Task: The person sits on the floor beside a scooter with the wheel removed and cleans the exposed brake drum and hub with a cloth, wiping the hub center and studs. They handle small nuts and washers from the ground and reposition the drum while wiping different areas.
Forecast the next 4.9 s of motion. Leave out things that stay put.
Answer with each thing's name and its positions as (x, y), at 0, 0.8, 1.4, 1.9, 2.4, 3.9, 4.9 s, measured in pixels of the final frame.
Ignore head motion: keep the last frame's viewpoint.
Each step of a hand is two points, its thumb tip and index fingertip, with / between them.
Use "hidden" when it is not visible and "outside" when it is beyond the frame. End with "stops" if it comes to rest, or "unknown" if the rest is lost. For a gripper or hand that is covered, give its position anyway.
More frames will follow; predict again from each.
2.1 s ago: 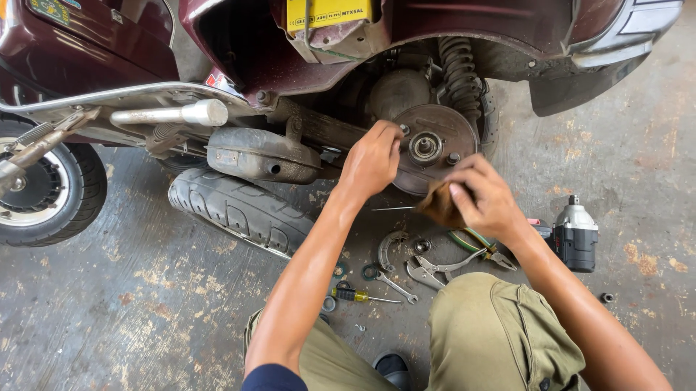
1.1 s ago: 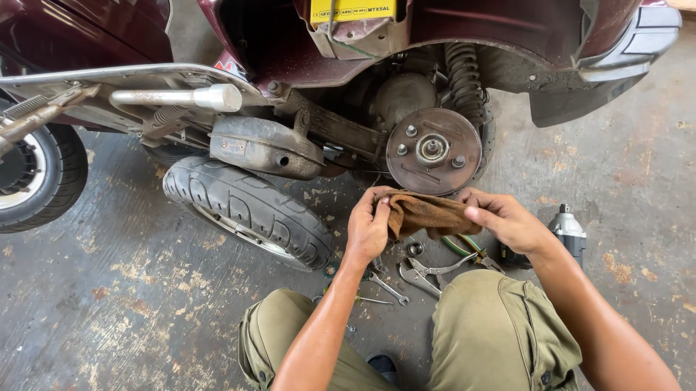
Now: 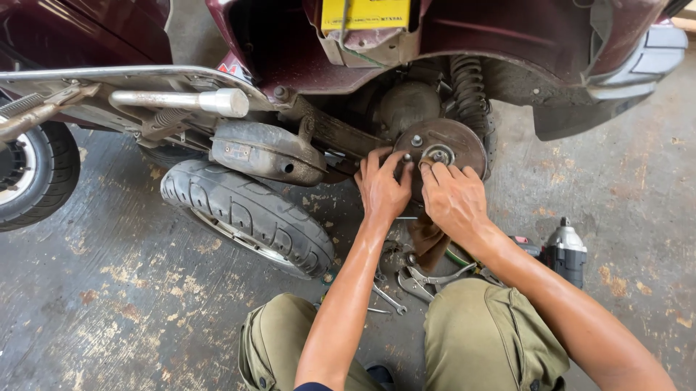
brown cleaning cloth: (430, 239) (426, 233) (419, 231) (416, 232) (405, 240) (457, 233) (480, 217)
left hand: (411, 165)/(406, 154) (413, 166)/(408, 159) (417, 166)/(411, 159) (409, 166)/(404, 161) (410, 173)/(402, 166) (431, 161)/(435, 169) (421, 192)/(419, 186)
right hand: (425, 177)/(425, 168) (420, 180)/(418, 162) (422, 175)/(422, 149) (421, 178)/(423, 159) (417, 193)/(418, 175) (488, 180)/(485, 167) (510, 182)/(503, 167)

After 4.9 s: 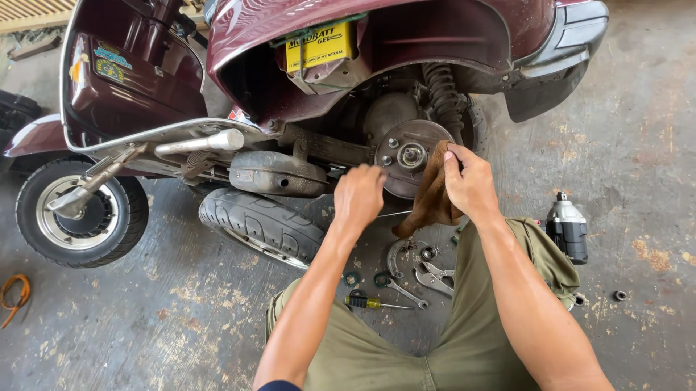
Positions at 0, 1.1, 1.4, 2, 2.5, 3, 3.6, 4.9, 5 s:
brown cleaning cloth: (433, 195) (438, 187) (432, 185) (430, 177) (429, 177) (426, 176) stops
left hand: (382, 181)/(381, 177) (400, 149)/(396, 147) (393, 146)/(400, 147) (377, 165)/(374, 166) (413, 133)/(414, 132) (412, 133)/(409, 129) (411, 131)/(411, 133) (375, 136)/(379, 131) (379, 145)/(384, 136)
right hand: (450, 159)/(448, 148) (446, 153)/(441, 146) (438, 153)/(433, 145) (442, 142)/(439, 137) (442, 137)/(440, 136) (440, 137)/(435, 135) (441, 136)/(437, 137) (437, 140)/(433, 137) (436, 141)/(433, 137)

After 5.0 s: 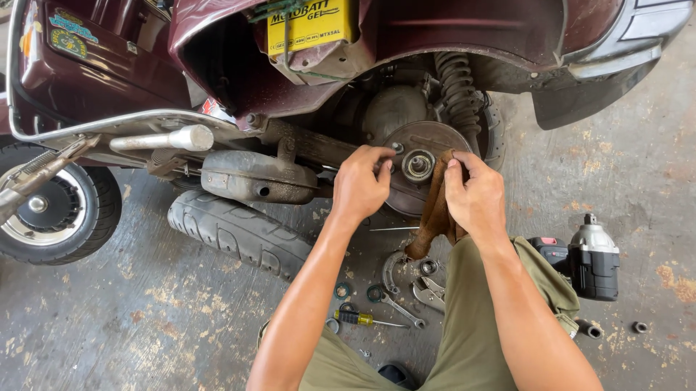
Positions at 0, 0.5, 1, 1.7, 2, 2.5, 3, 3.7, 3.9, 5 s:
left hand: (387, 166)/(394, 156) (372, 186)/(375, 201) (395, 166)/(399, 156) (384, 162)/(402, 161) (391, 158)/(403, 158) (389, 163)/(403, 160) (388, 177)/(406, 157) (388, 173)/(405, 160) stops

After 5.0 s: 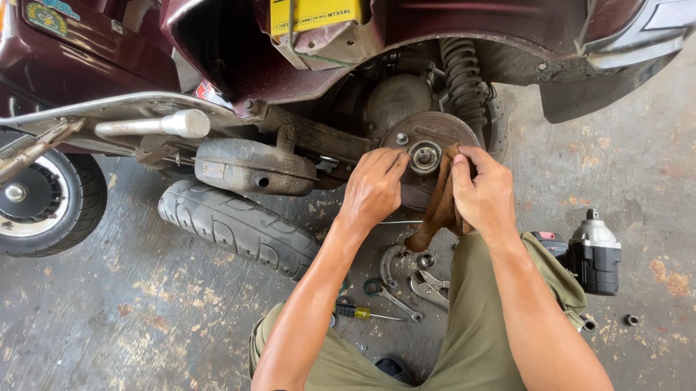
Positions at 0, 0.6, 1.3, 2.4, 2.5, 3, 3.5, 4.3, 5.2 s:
left hand: (397, 164)/(409, 149) (401, 164)/(414, 147) (395, 171)/(412, 153) (402, 168)/(416, 149) (406, 164)/(421, 143) (415, 169)/(418, 146) (418, 150)/(412, 149) (417, 156)/(415, 153) (413, 153)/(416, 151)

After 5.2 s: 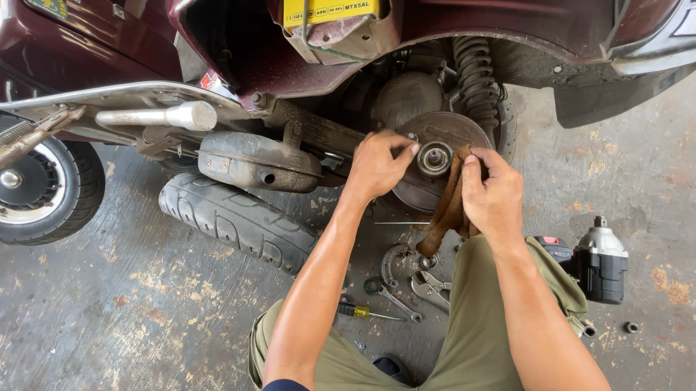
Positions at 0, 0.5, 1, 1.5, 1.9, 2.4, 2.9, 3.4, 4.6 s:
brown cleaning cloth: (452, 205) (454, 193) (447, 188) (443, 182) stops
left hand: (413, 150)/(416, 148) (403, 152)/(410, 140) (402, 151)/(409, 142) (399, 152)/(407, 142) (395, 152)/(406, 142) (397, 152)/(407, 143) (400, 153)/(410, 144) (402, 153)/(412, 145) (396, 152)/(406, 145)
right hand: (477, 162)/(467, 156) (449, 150)/(455, 138) (434, 143)/(433, 136) (415, 136)/(410, 135) (426, 134)/(428, 127) (419, 137)/(425, 133) (420, 140)/(429, 133) (421, 140)/(432, 131) (412, 130)/(413, 125)

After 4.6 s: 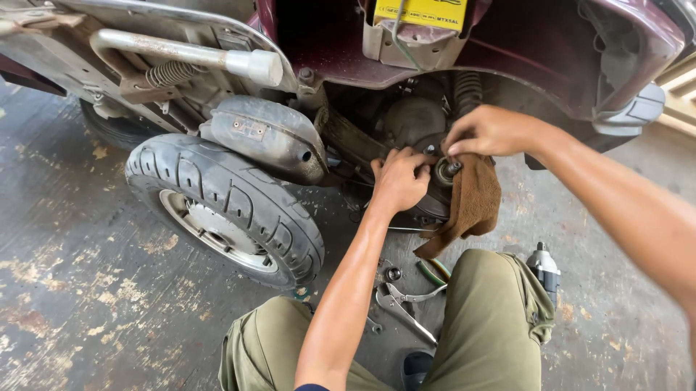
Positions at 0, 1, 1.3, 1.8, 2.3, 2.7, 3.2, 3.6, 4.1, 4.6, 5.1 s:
brown cleaning cloth: (473, 200) (479, 201) (479, 199) (471, 213) (473, 203) (476, 207) (458, 213) (461, 221) (504, 211) stops
left hand: (427, 169)/(432, 166) (424, 178)/(414, 184) (400, 232)/(402, 207) (431, 191)/(430, 170) (422, 190)/(427, 170) (424, 189)/(428, 169) (446, 167)/(436, 165) (443, 162)/(435, 159) (433, 175)/(437, 164) stops
right hand: (452, 152)/(448, 149) (488, 156)/(491, 150) (489, 158)/(490, 151) (471, 178)/(456, 162) (486, 176)/(478, 152) (475, 177)/(481, 153) (463, 192)/(465, 176) (471, 192)/(467, 180) (449, 173)/(453, 165) (455, 174)/(456, 167) (461, 185)/(460, 175)

